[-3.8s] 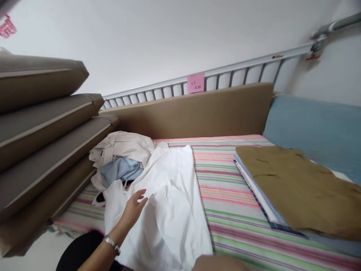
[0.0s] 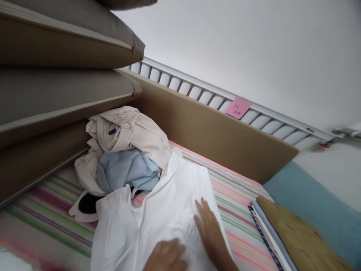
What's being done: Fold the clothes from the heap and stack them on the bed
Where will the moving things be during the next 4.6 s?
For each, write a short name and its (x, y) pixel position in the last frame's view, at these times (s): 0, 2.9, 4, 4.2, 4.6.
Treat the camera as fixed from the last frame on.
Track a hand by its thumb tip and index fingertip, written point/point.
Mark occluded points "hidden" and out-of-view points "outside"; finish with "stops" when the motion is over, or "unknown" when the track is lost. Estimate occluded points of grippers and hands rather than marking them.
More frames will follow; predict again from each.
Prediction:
white collared shirt: (166, 218) (191, 224) (191, 270) outside (196, 261)
right hand: (195, 215)/(194, 201) (183, 181)/(181, 174) (229, 256)/(218, 238) outside outside

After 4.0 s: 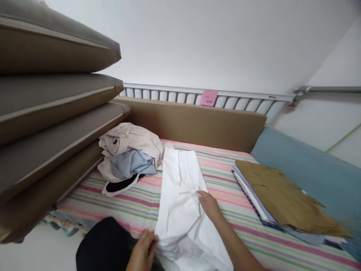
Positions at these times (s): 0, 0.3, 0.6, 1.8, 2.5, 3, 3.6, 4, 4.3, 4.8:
white collared shirt: (182, 211) (184, 211) (185, 207) (192, 206) (184, 189) (184, 187) (187, 204) stops
left hand: (154, 240)/(158, 244) (138, 225)/(150, 213) (159, 219)/(175, 218) (171, 207)/(174, 201) (171, 173)/(169, 175) (163, 184)/(156, 184) (162, 220)/(157, 212) (184, 242)/(189, 219) (187, 260)/(188, 224) (164, 196)/(160, 196)
right hand: (202, 196)/(197, 190) (228, 231)/(217, 215) (223, 239)/(212, 226) (228, 211)/(223, 216) (201, 177)/(200, 180) (210, 183)/(207, 187) (214, 230)/(216, 232) (197, 222)/(194, 208) (186, 226)/(183, 211) (188, 223)/(186, 210)

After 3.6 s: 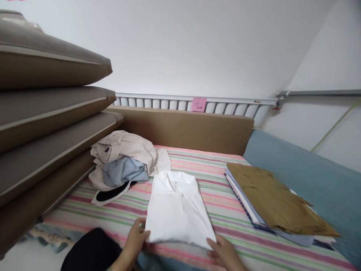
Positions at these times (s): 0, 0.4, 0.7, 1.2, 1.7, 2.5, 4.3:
white collared shirt: (178, 211) (178, 213) (178, 211) (177, 211) (172, 204) (173, 205) (167, 203)
left hand: (151, 230)/(147, 222) (173, 252)/(177, 226) outside/(178, 233) (154, 204)/(150, 203) (157, 205)/(156, 202) (160, 203)/(155, 198) (156, 185)/(153, 186)
right hand: (204, 237)/(206, 239) (185, 229)/(182, 214) (176, 235)/(173, 219) (178, 231)/(176, 218) (161, 174)/(163, 181) (166, 177)/(161, 181) unknown

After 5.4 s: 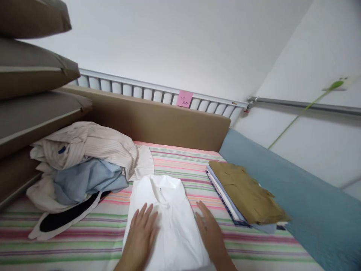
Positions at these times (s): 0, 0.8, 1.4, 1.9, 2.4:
white collared shirt: (166, 222) (171, 218) (174, 214) (170, 213) (171, 213)
left hand: (150, 224)/(156, 211) (172, 203)/(172, 196) (187, 191)/(185, 187) (182, 182)/(178, 181) (187, 181)/(184, 178)
right hand: (196, 216)/(195, 204) (190, 244)/(182, 228) (187, 235)/(180, 224) stops

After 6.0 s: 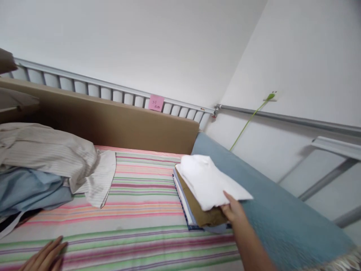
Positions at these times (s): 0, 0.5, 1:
white collared shirt: (209, 181) (206, 190) (207, 190)
right hand: (224, 189)/(225, 187) (217, 201)/(218, 196) (220, 218)/(218, 220)

